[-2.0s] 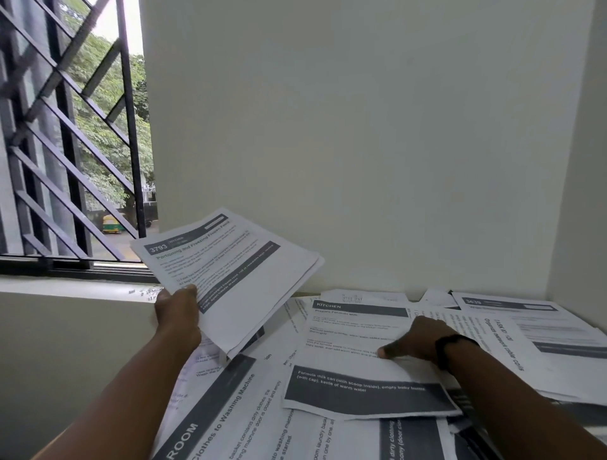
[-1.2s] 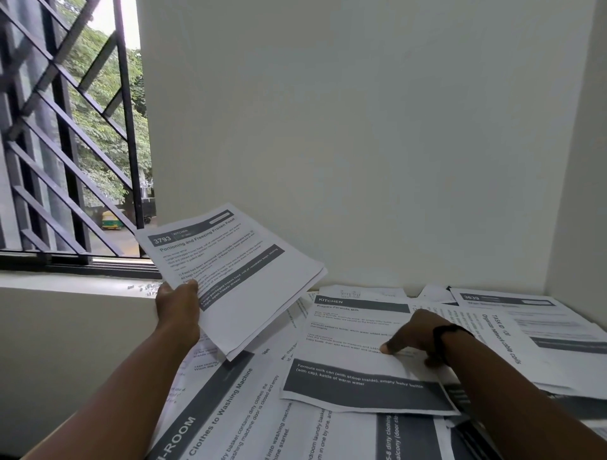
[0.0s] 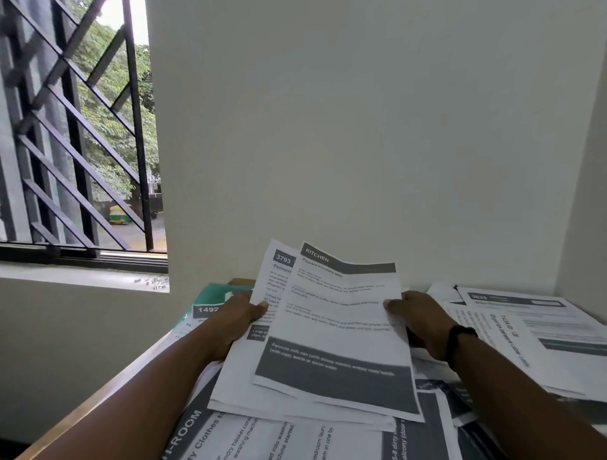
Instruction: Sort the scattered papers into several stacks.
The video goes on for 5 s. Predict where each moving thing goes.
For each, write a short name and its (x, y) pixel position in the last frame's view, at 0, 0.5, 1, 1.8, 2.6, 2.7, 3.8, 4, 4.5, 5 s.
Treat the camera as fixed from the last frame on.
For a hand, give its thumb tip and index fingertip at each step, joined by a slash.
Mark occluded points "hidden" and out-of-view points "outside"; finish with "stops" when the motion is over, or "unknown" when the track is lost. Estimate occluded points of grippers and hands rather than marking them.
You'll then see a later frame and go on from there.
stack of printed papers: (275, 341) (321, 339) (303, 305) (264, 278) (270, 280) (269, 281) (380, 322) (404, 343) (404, 352) (395, 353)
Kitchen formula milk sheet: (340, 332) (328, 334) (302, 296) (263, 271) (270, 273) (267, 275) (380, 314) (404, 335) (403, 348) (394, 348)
Multi-room laundry sheet: (299, 439) (299, 439) (299, 439) outside (374, 327) (369, 335) hidden hidden hidden hidden
Task ID 126 text sheet: (493, 340) (493, 340) (493, 340) (493, 340) (493, 340) (493, 340) (493, 340) (493, 340) (493, 340) (534, 350)
sheet numbered 3639: (543, 327) (543, 327) (543, 327) (543, 327) (543, 327) (543, 327) (543, 327) (562, 341) (552, 340) (555, 343)
left hand: (267, 302)/(276, 302) (286, 297)/(291, 296) (252, 285)/(255, 274) (220, 283)/(217, 275) (227, 285)/(226, 276) (226, 287)/(223, 277) (338, 302)/(338, 295) (356, 321)/(360, 312) (361, 337)/(362, 325) (357, 334)/(358, 325)
right hand: (386, 304)/(389, 315) (364, 306)/(369, 307) (347, 289)/(339, 312) (330, 392)/(335, 374) (420, 325)/(426, 325) (413, 329)/(425, 329) outside outside outside (602, 394)/(577, 380)

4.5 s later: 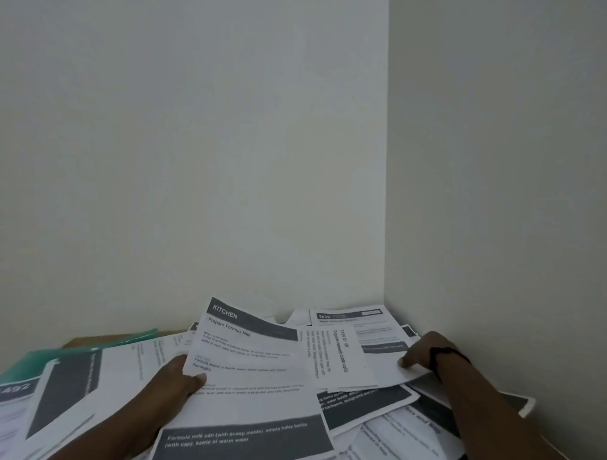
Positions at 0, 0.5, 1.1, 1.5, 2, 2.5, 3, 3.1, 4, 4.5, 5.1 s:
stack of printed papers: (247, 384) (238, 387) (226, 387) (231, 393) (221, 388) stops
Kitchen formula milk sheet: (247, 379) (238, 382) (226, 381) (231, 387) (221, 381) stops
Task ID 126 text sheet: (332, 356) (329, 358) (299, 362) (295, 367) stops
sheet numbered 3639: (370, 343) (362, 346) (331, 389) (321, 403) stops
printed sheet with dark footer: (365, 398) (365, 398) (365, 398) (362, 372) (359, 364) (351, 358) (337, 350) (338, 352) (355, 372) stops
white text sheet: hidden hidden hidden hidden (362, 329) (374, 303) (341, 333) (339, 333) (327, 329) stops
Dressing Table compact powder sheet: hidden hidden hidden hidden hidden hidden (395, 339) (395, 339) (387, 344) (380, 343) (405, 334)
left hand: (202, 379)/(208, 365) (197, 376)/(203, 366) (185, 376)/(192, 366) (187, 380)/(193, 366) (174, 374)/(178, 362) stops
right hand: (401, 361)/(419, 356) (383, 382)/(372, 374) (342, 371)/(364, 384) (370, 375)/(389, 363) (403, 346)/(402, 350) (428, 328)/(428, 335) (371, 414)/(374, 420) (368, 415)/(373, 420) (365, 371)/(390, 359) (373, 361)/(383, 359) (435, 324)/(436, 325)

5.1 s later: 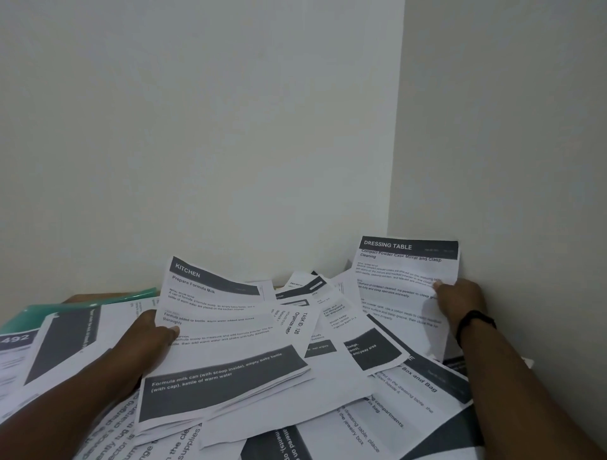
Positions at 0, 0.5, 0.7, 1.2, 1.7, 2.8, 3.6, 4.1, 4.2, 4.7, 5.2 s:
stack of printed papers: (220, 346) (220, 344) (220, 343) (220, 342) (209, 339) (218, 341) (217, 318) (212, 260) (210, 243) (229, 246) (336, 227)
Kitchen formula milk sheet: (220, 339) (220, 337) (220, 336) (220, 335) (209, 333) (218, 334) (217, 311) (212, 257) (210, 241) (229, 243) (337, 224)
Dressing Table compact powder sheet: (406, 296) (399, 306) stops
Dressing Table jewelry box sheet: (370, 408) (362, 409) (354, 412) (355, 408) (303, 351) (371, 413) (381, 393) hidden hidden hidden hidden
left hand: (174, 331)/(174, 320) (173, 330)/(171, 319) (174, 333)/(178, 321) (174, 332)/(175, 319) (172, 334)/(175, 323) (173, 335)/(175, 323) (166, 302)/(167, 290) (159, 265)/(154, 247) (152, 254)/(146, 235) (179, 264)/(190, 268) (147, 327)/(105, 318)
right hand: (437, 288)/(438, 290) (398, 361)/(412, 337) (423, 400)/(428, 365) (425, 398)/(436, 373) (401, 261)/(401, 251) (454, 341)/(465, 345) (273, 275)/(299, 278) (253, 255)/(253, 250) (253, 248)/(254, 240) (261, 266)/(266, 262) (329, 262)/(328, 273)

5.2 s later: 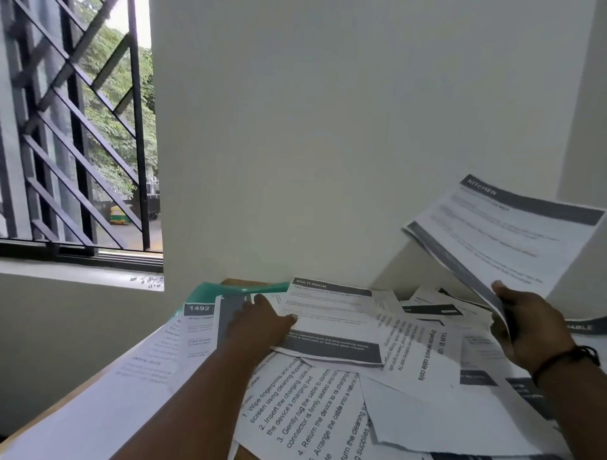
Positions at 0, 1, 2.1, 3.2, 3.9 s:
stack of printed papers: (503, 245) (495, 272) (488, 278) (427, 315) (413, 285)
Kitchen formula milk sheet: (505, 242) (495, 269) (489, 275) (427, 312) (413, 282)
Multi-room laundry sheet: (332, 321) (423, 361) (457, 409) stops
Kitchen sheet numbered 1327: (242, 313) (242, 313) (242, 313) (301, 315) (297, 162)
left hand: (296, 317)/(262, 303) (361, 357)/(346, 330) (410, 351)/(400, 356) (251, 312)/(228, 301) (236, 195)/(230, 170)
right hand: (491, 284)/(487, 295) (490, 292)/(502, 309) (504, 306)/(510, 306) (456, 334)/(461, 331) (445, 305)/(440, 310)

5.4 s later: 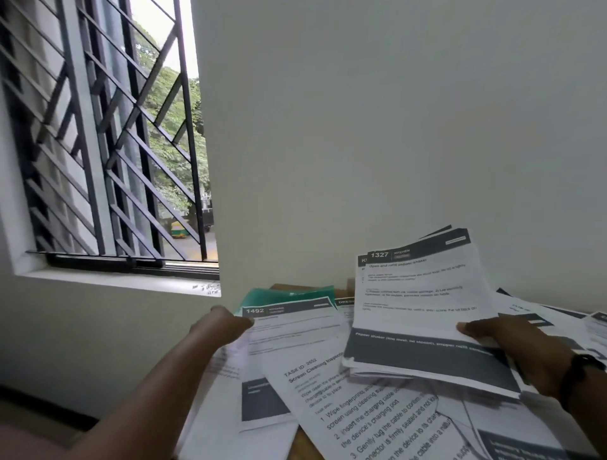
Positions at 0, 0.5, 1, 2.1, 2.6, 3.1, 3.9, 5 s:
stack of printed papers: (422, 318) (418, 327) (414, 334) (415, 325) (413, 321) (395, 339) (419, 272) (429, 242)
Kitchen formula milk sheet: (417, 313) (414, 322) (411, 330) hidden hidden hidden hidden hidden
Kitchen sheet numbered 1327: (425, 311) (419, 320) (415, 327) (417, 317) (448, 278) hidden hidden hidden
Kitchen sheet numbered 1492: (285, 351) (283, 352) (288, 351) (288, 231) (336, 279) (390, 333) (420, 271) (430, 240)
left hand: (257, 319)/(231, 327) (270, 315)/(237, 324) (251, 309)/(247, 309) (236, 126)/(243, 124) unknown

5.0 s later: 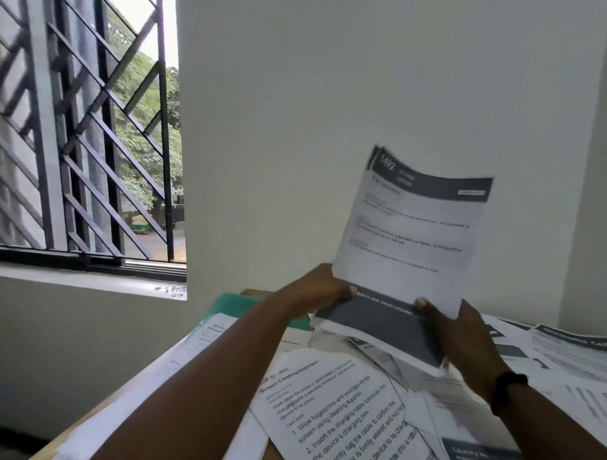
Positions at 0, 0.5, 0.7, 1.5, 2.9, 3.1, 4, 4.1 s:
stack of printed papers: (406, 256) (273, 234) (247, 284) (253, 317) (231, 375) stops
Multi-room laundry sheet: (469, 417) (469, 417) (469, 417) (469, 417) (469, 417) (469, 417) (543, 443) (538, 432)
Kitchen sheet numbered 1492: (408, 254) (273, 231) (247, 281) (253, 314) (231, 373) stops
Screen Cleaning Inspection sheet: (332, 408) (332, 408) (332, 408) (332, 408) (360, 438) (340, 423) (288, 301) (320, 297)
left hand: (352, 290)/(354, 282) (240, 248)/(237, 247) (217, 291)/(217, 284) (223, 321)/(220, 306) (266, 372)/(251, 385) (268, 376)/(251, 416) (257, 296)/(269, 271) (281, 292)/(292, 275)
right hand: (422, 293)/(426, 301) (327, 256)/(334, 262) (293, 291)/(297, 297) (337, 327)/(341, 328) outside outside (464, 452)/(496, 437) outside/(495, 459)

